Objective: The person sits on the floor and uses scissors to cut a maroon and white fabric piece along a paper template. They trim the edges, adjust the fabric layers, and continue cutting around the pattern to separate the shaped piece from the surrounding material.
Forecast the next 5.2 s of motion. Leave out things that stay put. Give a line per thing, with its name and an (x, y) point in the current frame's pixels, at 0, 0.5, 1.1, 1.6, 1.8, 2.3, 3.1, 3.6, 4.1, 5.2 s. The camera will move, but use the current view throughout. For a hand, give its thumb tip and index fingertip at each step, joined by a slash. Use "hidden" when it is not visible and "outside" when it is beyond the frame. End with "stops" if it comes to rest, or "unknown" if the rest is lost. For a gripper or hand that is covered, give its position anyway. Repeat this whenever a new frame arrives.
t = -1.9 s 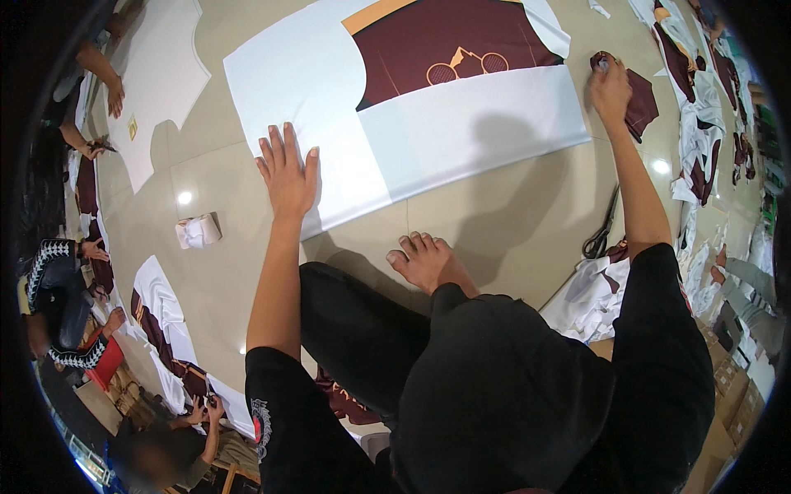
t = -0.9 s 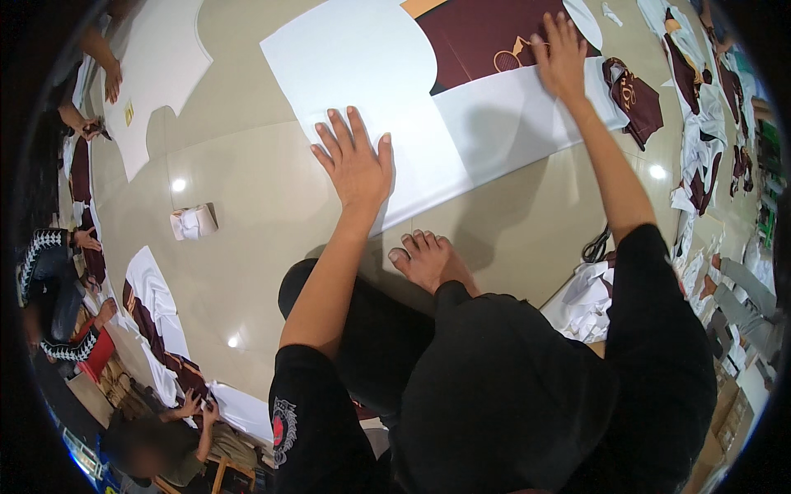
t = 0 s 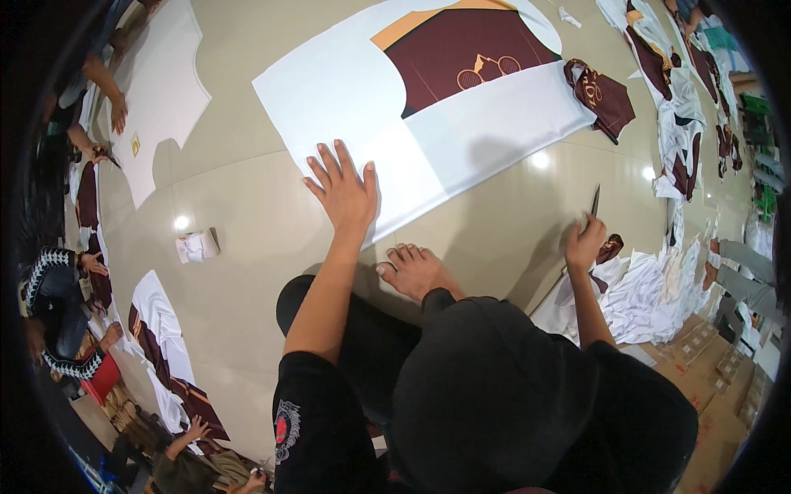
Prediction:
black-handled scissors: (592, 216) (586, 230) (576, 229) (489, 255) (477, 245) (470, 235) (467, 232) (467, 232) (466, 234) (465, 225)
left hand: (365, 167)/(330, 145) (366, 167)/(328, 147) (387, 175)/(350, 148) (381, 174)/(346, 148) unknown
right hand: (573, 219)/(584, 210) (575, 246)/(589, 237) (574, 229)/(568, 237) (486, 272)/(492, 281) (474, 264)/(480, 274) (466, 253)/(471, 264) (461, 251)/(470, 264) (462, 251)/(471, 265) (462, 254)/(474, 268) (461, 245)/(473, 256)

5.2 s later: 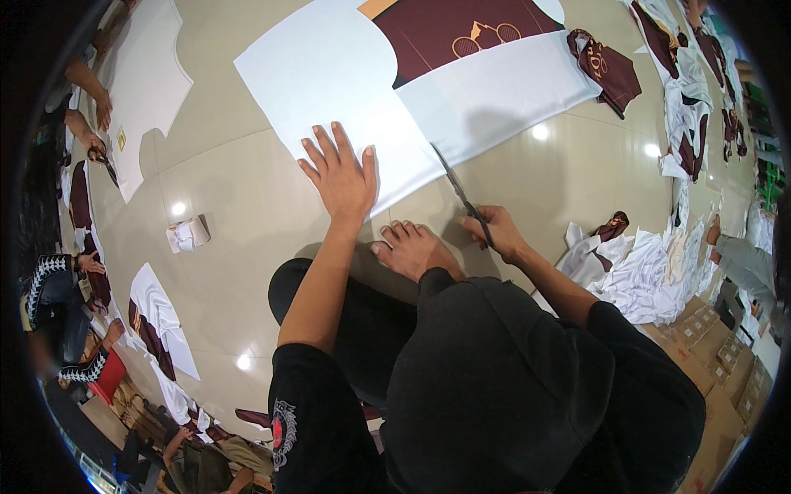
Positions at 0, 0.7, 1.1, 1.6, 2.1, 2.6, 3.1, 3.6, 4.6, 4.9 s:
black-handled scissors: (465, 200) (463, 199) (458, 188) (455, 183) (450, 174) (447, 169) (441, 154) (437, 152) (432, 142) (433, 141)
right hand: (461, 220)/(473, 231) (460, 221)/(470, 231) (455, 208)/(466, 221) (452, 204)/(460, 214) (447, 193)/(459, 208) (442, 188)/(455, 200) (436, 172)/(449, 187) (432, 173)/(444, 183) (427, 161)/(444, 172) (429, 162)/(447, 172)

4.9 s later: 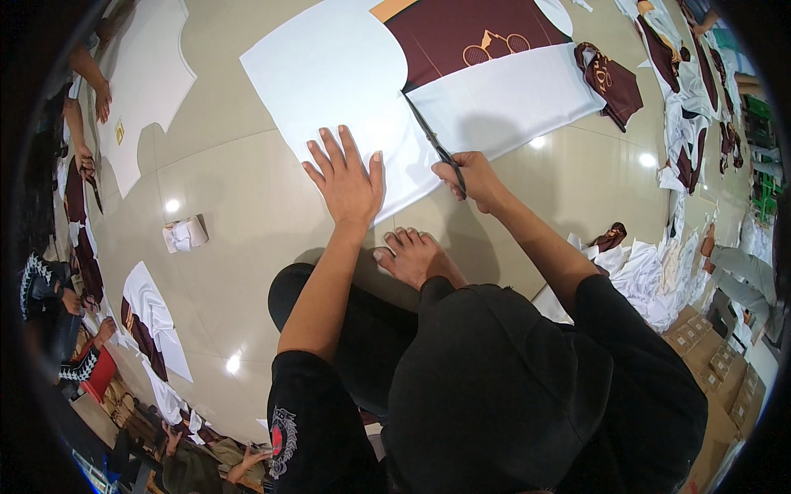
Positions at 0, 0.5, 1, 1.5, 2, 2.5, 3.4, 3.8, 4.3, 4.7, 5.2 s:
black-handled scissors: (439, 148) (440, 149) (557, 72) (526, 22) (504, 110) (474, 113) (474, 189) (459, 167) (456, 162) stops
right hand: (434, 169)/(451, 180) (435, 168)/(449, 181) (535, 84)/(557, 91) (512, 30)/(536, 20) (489, 131)/(510, 127) (486, 135)/(498, 121) (469, 207)/(474, 223) (452, 183)/(455, 200) (446, 179)/(454, 198) stops

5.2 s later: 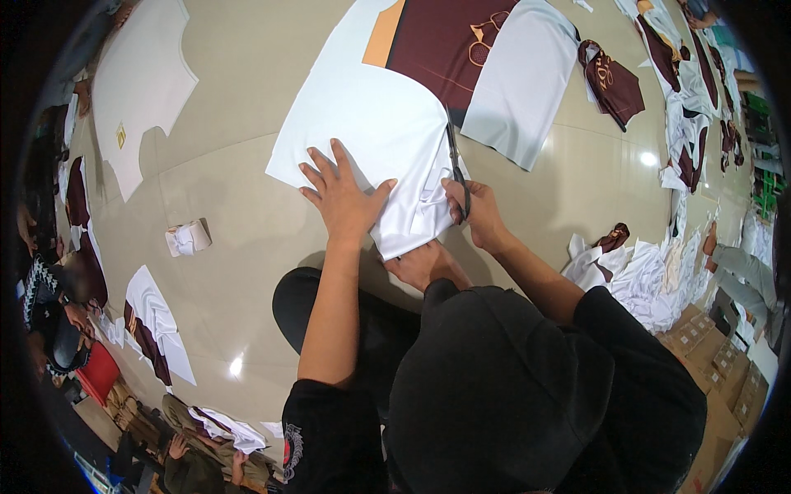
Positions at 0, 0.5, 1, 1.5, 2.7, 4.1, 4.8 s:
black-handled scissors: (456, 167) (457, 167) (461, 168) (463, 157) (473, 160) (473, 135) (479, 133)
right hand: (445, 181)/(452, 198) (447, 184)/(452, 198) (451, 185)/(458, 198) (455, 174)/(464, 187) (465, 174)/(474, 186) (469, 152)/(484, 159) (478, 153)/(491, 159)

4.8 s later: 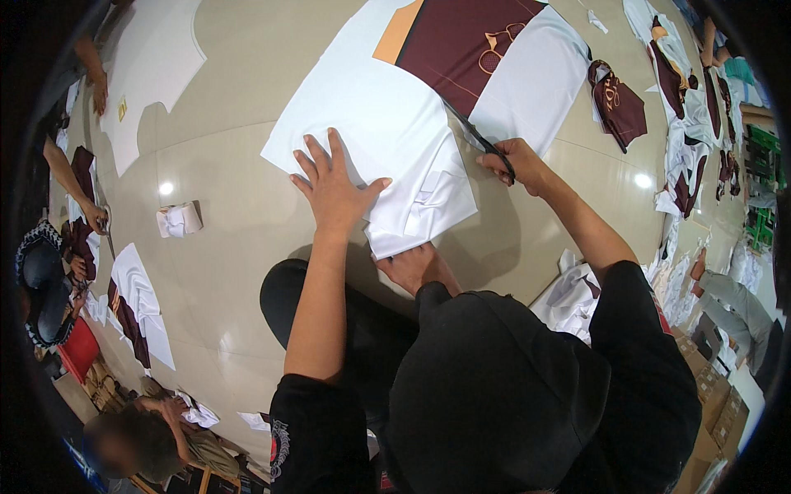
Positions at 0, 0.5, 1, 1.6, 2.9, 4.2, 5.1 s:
black-handled scissors: (482, 141) (475, 125) (478, 122) (472, 111) (459, 98) (449, 85) (446, 83)
right hand: (479, 161)/(492, 168) (471, 141)/(485, 150) (478, 141)/(495, 149) (475, 129)/(494, 136) (463, 114)/(483, 122) (455, 103)/(473, 107) (455, 101)/(475, 105)

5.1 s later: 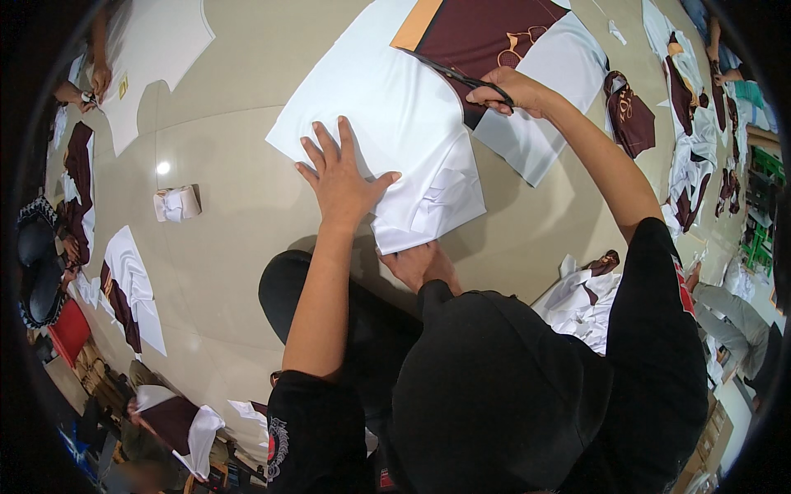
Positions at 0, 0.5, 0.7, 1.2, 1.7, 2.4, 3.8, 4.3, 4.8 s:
black-handled scissors: (463, 79) (452, 71) (453, 72) (446, 68) (436, 65) (396, 48) hidden hidden (562, 261)
large maroon and white printed fabric: (444, 79) hidden hidden hidden hidden (444, 84) (508, 41) (468, 37) (395, 77)
right hand: (471, 99)/(491, 104) (461, 91)/(483, 94) (460, 92)/(480, 95) (451, 88)/(475, 91) (442, 84)/(464, 87) (395, 67)/(422, 70) (394, 206)/(405, 186) (392, 250)/(386, 242) (387, 242)/(382, 226)

